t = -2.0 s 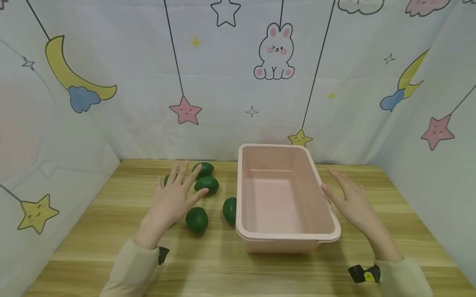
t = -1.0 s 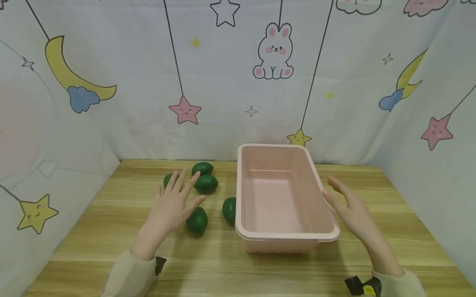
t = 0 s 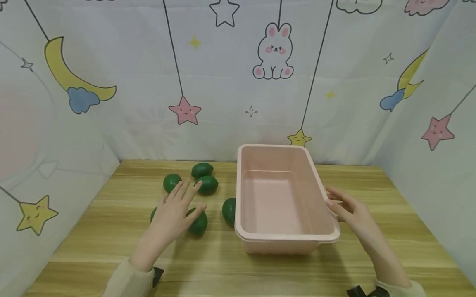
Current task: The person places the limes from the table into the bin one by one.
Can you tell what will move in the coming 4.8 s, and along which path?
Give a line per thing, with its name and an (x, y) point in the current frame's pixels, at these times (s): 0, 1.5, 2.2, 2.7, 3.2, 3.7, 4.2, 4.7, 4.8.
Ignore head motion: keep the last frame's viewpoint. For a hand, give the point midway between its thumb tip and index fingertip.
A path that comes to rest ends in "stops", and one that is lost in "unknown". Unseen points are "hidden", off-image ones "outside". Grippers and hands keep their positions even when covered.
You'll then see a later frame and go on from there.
left hand: (200, 193) (202, 207) (206, 215) (203, 219) stops

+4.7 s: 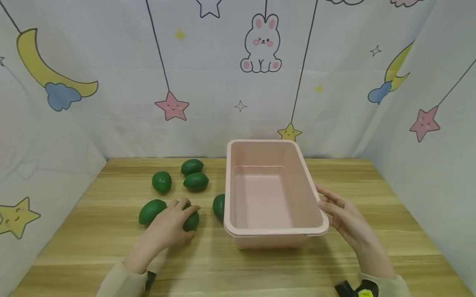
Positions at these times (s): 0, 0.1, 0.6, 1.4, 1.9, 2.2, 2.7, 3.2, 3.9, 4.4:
green lime: (190, 219) (190, 219) (188, 213) (192, 208) (194, 204) (197, 201) (202, 191) (206, 182) (218, 170) (227, 166)
left hand: (194, 218) (194, 217) (192, 212) (196, 207) (198, 202) (202, 199) (208, 192) (212, 183) (224, 172) (233, 169)

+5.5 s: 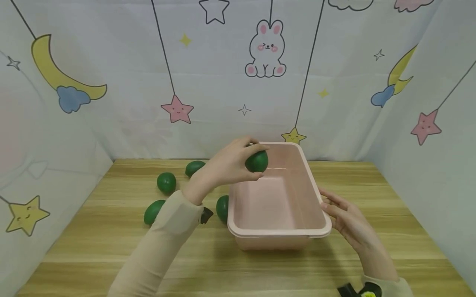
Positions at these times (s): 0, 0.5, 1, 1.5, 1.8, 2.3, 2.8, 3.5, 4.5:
green lime: (256, 159) (269, 164) (279, 171) (282, 180) (281, 184) (281, 191) (281, 193) (276, 202) (277, 215)
left hand: (262, 162) (273, 167) (281, 174) (282, 181) (281, 186) (280, 193) (280, 194) (279, 197) (279, 189)

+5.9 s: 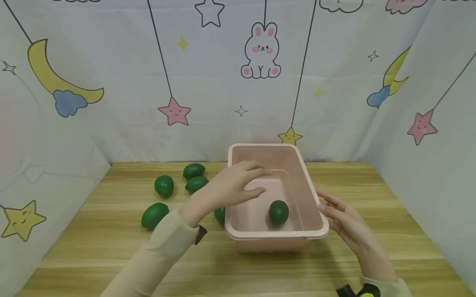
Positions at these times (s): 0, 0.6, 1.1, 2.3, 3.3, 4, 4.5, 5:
green lime: (220, 215) (220, 215) (220, 215) (220, 215) (220, 215) (218, 205) stops
left hand: (264, 182) (247, 177) (233, 176) (223, 181) (222, 189) (223, 199) (224, 203) (223, 206)

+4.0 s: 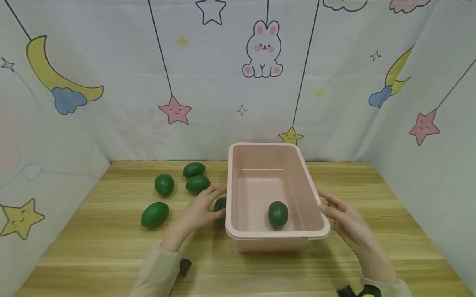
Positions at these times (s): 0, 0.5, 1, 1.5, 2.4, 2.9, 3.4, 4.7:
green lime: (221, 207) (221, 208) (220, 209) (220, 211) (221, 211) (220, 208) (219, 202) (215, 193)
left hand: (224, 199) (224, 203) (224, 206) (224, 208) (225, 209) (224, 206) (220, 201) (216, 193)

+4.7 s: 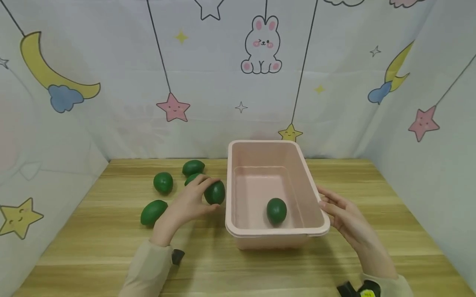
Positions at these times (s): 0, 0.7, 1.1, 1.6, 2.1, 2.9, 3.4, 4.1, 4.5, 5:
green lime: (215, 191) (213, 181) (215, 176) (216, 170) (219, 166) (240, 165) (253, 171) (266, 179) (271, 186) (270, 192)
left hand: (216, 191) (215, 181) (217, 176) (218, 170) (221, 165) (242, 166) (254, 172) (267, 180) (273, 186) (271, 194)

